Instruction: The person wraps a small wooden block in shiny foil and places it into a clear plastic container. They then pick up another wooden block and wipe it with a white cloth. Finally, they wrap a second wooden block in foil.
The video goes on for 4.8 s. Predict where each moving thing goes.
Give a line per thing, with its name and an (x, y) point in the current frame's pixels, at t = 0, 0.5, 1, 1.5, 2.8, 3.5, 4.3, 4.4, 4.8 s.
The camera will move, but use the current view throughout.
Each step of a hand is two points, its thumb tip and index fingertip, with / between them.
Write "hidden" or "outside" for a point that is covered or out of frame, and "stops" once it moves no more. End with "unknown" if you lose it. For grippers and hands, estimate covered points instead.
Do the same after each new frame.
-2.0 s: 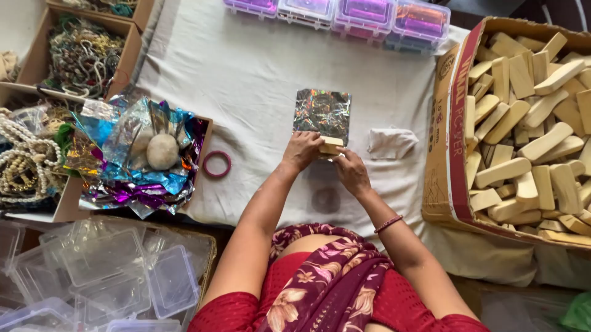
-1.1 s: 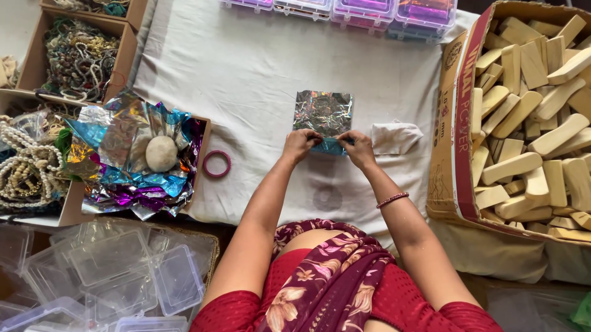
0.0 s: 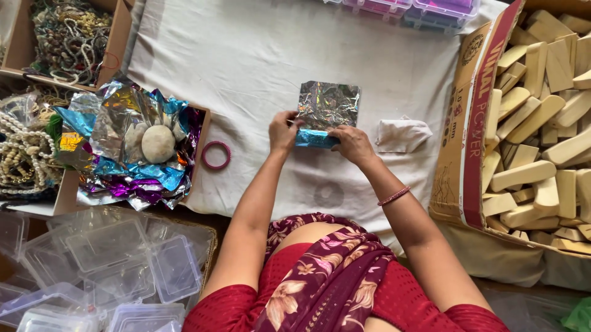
blue and silver foil wrapper: (327, 115) (329, 125) (330, 132) (332, 128) (334, 125) (331, 126) (329, 138) stops
left hand: (303, 121)/(297, 114) (322, 155)/(330, 142) (322, 158)/(327, 151) (322, 162)/(328, 148) (328, 150)/(330, 134) (329, 152)/(327, 137) (325, 144)/(326, 144) (325, 145)/(327, 141) (327, 144)/(328, 137)
right hand: (331, 150)/(329, 134) (337, 159)/(333, 141) (337, 120)/(320, 127) (335, 169)/(336, 153) (340, 146)/(339, 134) (344, 148)/(338, 133) (337, 129)/(337, 126) (339, 131)/(338, 129) (336, 148)/(336, 137)

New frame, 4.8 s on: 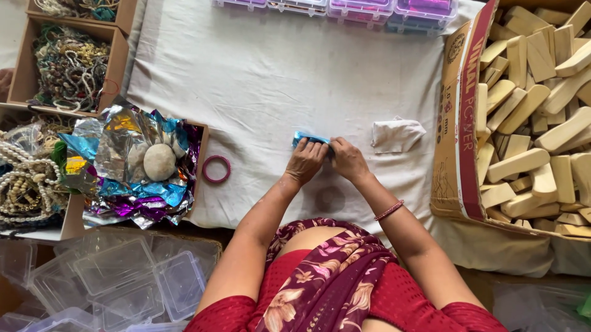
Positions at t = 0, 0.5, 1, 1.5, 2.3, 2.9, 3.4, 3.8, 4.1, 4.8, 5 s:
blue and silver foil wrapper: (321, 145) (329, 153) (331, 153) (321, 156) (340, 135) (366, 140) (343, 168) (345, 161) (361, 129) (327, 143) (326, 146)
clear hinged plastic container: (181, 284) (181, 284) (181, 284) (181, 284) (148, 301) (318, 153) (329, 148) (331, 147) (328, 144) (332, 149) (328, 153)
left hand: (323, 152)/(323, 145) (326, 157)/(325, 149) (327, 155)/(323, 150) (309, 153)/(303, 154) (168, 258)/(110, 271) (343, 176)/(343, 117) (309, 175)/(304, 126) (312, 172)/(304, 129) (314, 173)/(295, 126) (316, 180)/(297, 127) (321, 167)/(303, 140)
right hand: (332, 156)/(331, 145) (339, 158)/(331, 147) (341, 160)/(337, 146) (326, 164)/(322, 150) (345, 147)/(343, 144) (367, 152)/(368, 148) (351, 179)/(349, 166) (352, 170)/(354, 163) (366, 145)/(364, 138) (339, 149)/(332, 139) (336, 148)/(328, 138)

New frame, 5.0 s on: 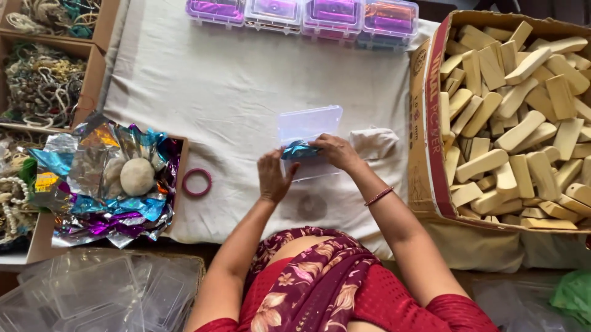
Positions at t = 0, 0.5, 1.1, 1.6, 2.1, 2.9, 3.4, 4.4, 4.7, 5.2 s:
blue and silver foil wrapper: (307, 150) (312, 148) (310, 145) (315, 140) (369, 81) stops
clear hinged plastic container: (310, 157) (312, 151) (312, 151) (318, 144) (332, 106) (370, 82) stops
small white cloth: (374, 143) (374, 143) (374, 143) (374, 143) (374, 143) (374, 143) (374, 143) (374, 143) (373, 149) (333, 170)
small pale wooden block: hidden hidden hidden hidden hidden hidden hidden (331, 157) (318, 169) (303, 163)
small pale wooden block: hidden hidden hidden hidden hidden hidden hidden (363, 193) (321, 198) (321, 198)
left hand: (304, 170)/(285, 144) (305, 152)/(307, 146) (302, 147)/(304, 141) (313, 186)/(314, 169) (306, 191)/(302, 186) (312, 184)/(308, 177) (310, 189)/(307, 183) (318, 174)/(313, 164) (314, 181)/(310, 163) (312, 167)/(298, 149)
right hand: (318, 152)/(309, 142) (321, 150)/(310, 143) (324, 148)/(317, 138) (324, 148)/(322, 133) (334, 131)/(331, 128) (463, 127)/(491, 114) (490, 126)/(517, 117) (330, 174)/(336, 153) (358, 141)/(372, 128) (333, 178)/(329, 168)

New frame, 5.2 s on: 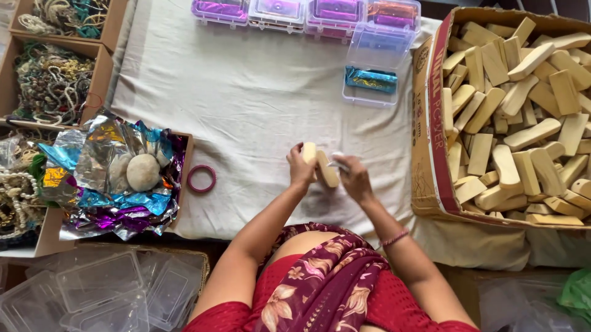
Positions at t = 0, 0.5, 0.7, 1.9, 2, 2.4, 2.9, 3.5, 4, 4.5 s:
small white cloth: (338, 162) (308, 147) (327, 126) (322, 142) (303, 164) (307, 158) (311, 159) (332, 142) (331, 156) (320, 146)
small pale wooden block: (308, 155) (318, 133) (317, 137) (309, 160) (312, 150) (314, 144) (318, 146) (319, 168) (305, 155) (304, 151)
small pale wooden block: (327, 170) (327, 170) (327, 170) (327, 170) (327, 170) (327, 170) hidden hidden (326, 154) (313, 147)
left hand: (317, 159)/(303, 141) (309, 145)/(317, 143) (310, 149)/(318, 148) (312, 147)/(316, 142) (304, 147)/(310, 138) (306, 141)/(314, 132) (306, 142)/(320, 147) (319, 151)/(328, 152) (305, 146)/(310, 151) (300, 135)/(316, 135)
right hand: (338, 170)/(334, 160) (309, 159)/(309, 140) (311, 146)/(316, 127) (322, 156)/(321, 146) (310, 174)/(305, 166) (316, 171)/(310, 159) (313, 176)/(311, 164) (331, 160)/(332, 143) (326, 162)/(330, 149) (319, 159)/(316, 151)

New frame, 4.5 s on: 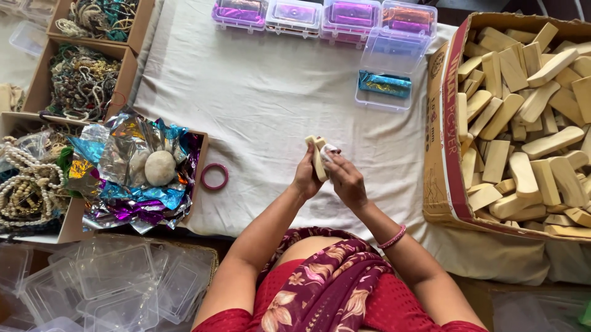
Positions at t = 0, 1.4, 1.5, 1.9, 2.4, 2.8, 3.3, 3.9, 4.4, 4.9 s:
small white cloth: (330, 154) (330, 147) (315, 166) (327, 147) (327, 168) (320, 155) (315, 172) (325, 164) (342, 170) (350, 155)
small pale wooden block: (315, 159) (319, 161) (309, 150) (310, 149) (316, 151) (321, 149) (326, 160) (335, 158) (308, 164) (308, 164)
small pale wooden block: (321, 155) (325, 147) (325, 146) (329, 151) (335, 157) (339, 161) (339, 161) (335, 164) (332, 165) (343, 165)
left hand: (311, 143)/(327, 143) (319, 151)/(334, 146) (303, 144)/(326, 144) (317, 143)/(329, 140) (318, 144)/(323, 145) (312, 149)/(314, 138) (313, 149)/(331, 156) (316, 161)/(332, 163) (329, 163)/(324, 153) (346, 171)/(348, 165)
right hand: (329, 167)/(326, 159) (321, 177)/(326, 148) (315, 192)/(313, 167) (324, 168)/(322, 148) (328, 177)/(325, 160) (317, 185)/(314, 161) (315, 190)/(315, 172) (324, 182)/(320, 171) (336, 169)/(339, 155) (358, 142)/(348, 145)

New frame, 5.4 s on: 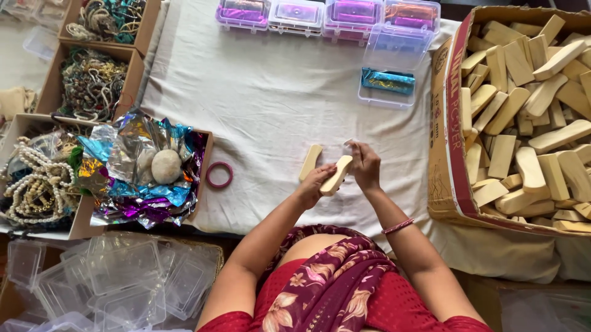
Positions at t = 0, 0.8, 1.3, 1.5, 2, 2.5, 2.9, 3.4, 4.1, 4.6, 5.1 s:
small white cloth: (351, 150) (319, 170) (316, 176) (351, 154) (363, 143) (347, 150) (332, 152) (353, 159) (344, 146) (339, 152) (350, 160)
small pale wooden block: (310, 162) (310, 162) (310, 162) (310, 162) (310, 162) (310, 162) (310, 162) (310, 162) (331, 178) (328, 175) (340, 179)
small pale wooden block: (336, 175) (338, 161) (333, 164) (341, 175) (336, 177) (335, 179) (325, 180) (346, 179) hidden hidden (337, 164)
left hand: (334, 167)/(342, 167) (323, 160)/(334, 163) (322, 159)/(334, 162) (338, 167)/(345, 175) (335, 164)/(343, 171) (336, 164)/(346, 166) (319, 160)/(333, 161) (337, 175)/(339, 171) (327, 159)/(342, 158) (327, 166)/(334, 164) (338, 165)/(347, 173)
right hand: (353, 146)/(349, 142) (316, 197)/(313, 176) (319, 199)/(316, 176) (349, 160)/(352, 147) (352, 159)/(356, 140) (336, 184)/(341, 152) (323, 184)/(323, 151) (347, 162)/(357, 146) (332, 174)/(341, 144) (344, 149)/(340, 148) (358, 155)/(351, 155)

